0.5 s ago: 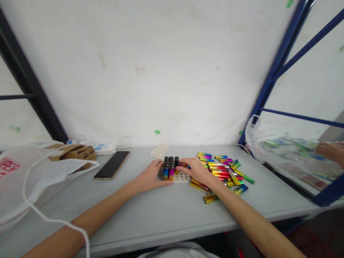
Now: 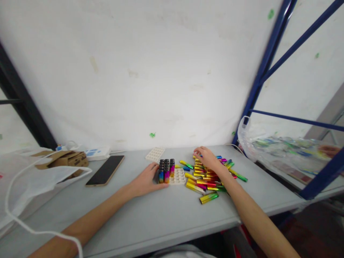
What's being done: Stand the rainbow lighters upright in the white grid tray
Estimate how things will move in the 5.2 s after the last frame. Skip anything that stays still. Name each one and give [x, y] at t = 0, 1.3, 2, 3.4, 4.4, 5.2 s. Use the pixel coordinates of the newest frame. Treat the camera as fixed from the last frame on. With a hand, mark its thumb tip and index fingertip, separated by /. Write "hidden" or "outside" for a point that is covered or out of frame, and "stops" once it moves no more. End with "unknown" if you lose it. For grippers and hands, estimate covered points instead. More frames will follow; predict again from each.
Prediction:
blue and gold lighter: [199, 154] [196, 148] [185, 162] [174, 169] [173, 172] [173, 172]
green and gold lighter: [187, 164] [187, 164] hidden hidden [187, 165] [191, 154]
right hand: [194, 155]/[194, 155] [194, 145]/[194, 148] [181, 154]/[186, 166] [174, 169]/[176, 169] [188, 166]/[189, 164] [189, 147]/[188, 152]

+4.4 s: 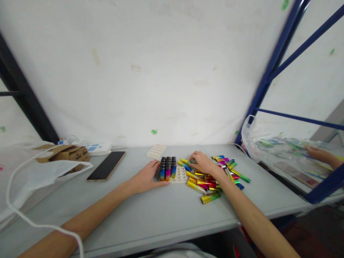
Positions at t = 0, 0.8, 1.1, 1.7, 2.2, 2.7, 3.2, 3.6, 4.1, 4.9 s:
green and gold lighter: [188, 163] [193, 151] [191, 153] [189, 158] [186, 156] [175, 171] [169, 176] stops
blue and gold lighter: [185, 166] [185, 166] [185, 166] [185, 166] [185, 166] [185, 166] [185, 166] [183, 166] [192, 154] [190, 157]
right hand: [189, 164]/[190, 162] [190, 144]/[189, 150] [184, 150]/[190, 159] [182, 156]/[188, 163] [181, 155]/[186, 163] [174, 170]/[185, 175] [179, 165]/[185, 171] [188, 168]/[189, 166] [192, 147]/[193, 148] [181, 153]/[189, 164]

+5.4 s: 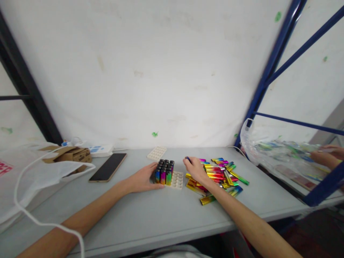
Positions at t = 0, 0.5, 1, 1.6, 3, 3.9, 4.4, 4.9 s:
blue and gold lighter: [189, 160] [188, 158] [180, 165] [176, 166] stops
silver and gold lighter: hidden hidden hidden hidden [190, 157] [185, 161] [184, 161] [182, 167]
right hand: [183, 159]/[187, 167] [182, 157]/[185, 164] [177, 163]/[181, 170] [187, 168]/[189, 169] [187, 151]/[189, 158] [181, 161]/[186, 169] [180, 161]/[185, 169] [179, 161]/[183, 167]

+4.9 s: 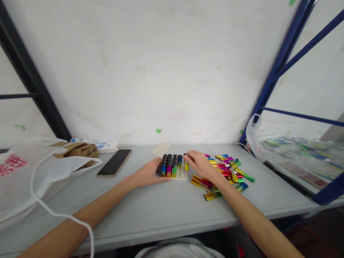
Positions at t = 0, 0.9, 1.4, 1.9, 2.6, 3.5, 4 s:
red and gold lighter: hidden hidden [207, 172] [196, 146] [189, 154] [186, 158] [185, 160]
right hand: [183, 157]/[187, 163] [209, 183]/[203, 165] [204, 172]/[200, 168] [190, 143]/[192, 144] [187, 146]/[187, 158] unknown

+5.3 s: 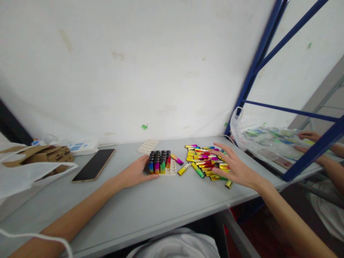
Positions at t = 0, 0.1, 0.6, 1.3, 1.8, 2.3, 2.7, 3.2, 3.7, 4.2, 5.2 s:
blue and gold lighter: hidden hidden hidden [207, 169] [197, 148] [184, 151] [183, 151] [184, 151] [183, 149] [172, 165] [169, 165]
right hand: [212, 168]/[208, 154] [217, 180]/[212, 162] [200, 165]/[197, 157] [211, 172]/[207, 169] [197, 149]/[197, 150] [181, 143]/[181, 147] [180, 141]/[183, 155] [181, 145]/[185, 156] [181, 141]/[177, 151] [169, 160]/[173, 160] [178, 149]/[182, 154]

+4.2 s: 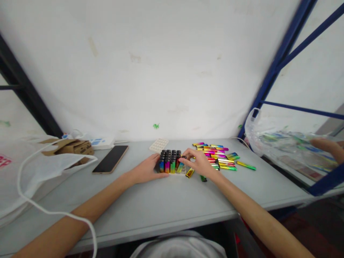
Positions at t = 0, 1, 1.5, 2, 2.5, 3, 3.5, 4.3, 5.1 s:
pink and gold lighter: hidden hidden [208, 150] [206, 144] [195, 152] [189, 150] [191, 152] [189, 151] [180, 165]
right hand: [179, 159]/[182, 160] [188, 149]/[191, 155] [206, 153]/[205, 151] [202, 144]/[203, 143] [190, 147]/[193, 155] [183, 149]/[187, 158] [186, 151]/[192, 159] [183, 150]/[185, 155] [177, 165]/[182, 169]

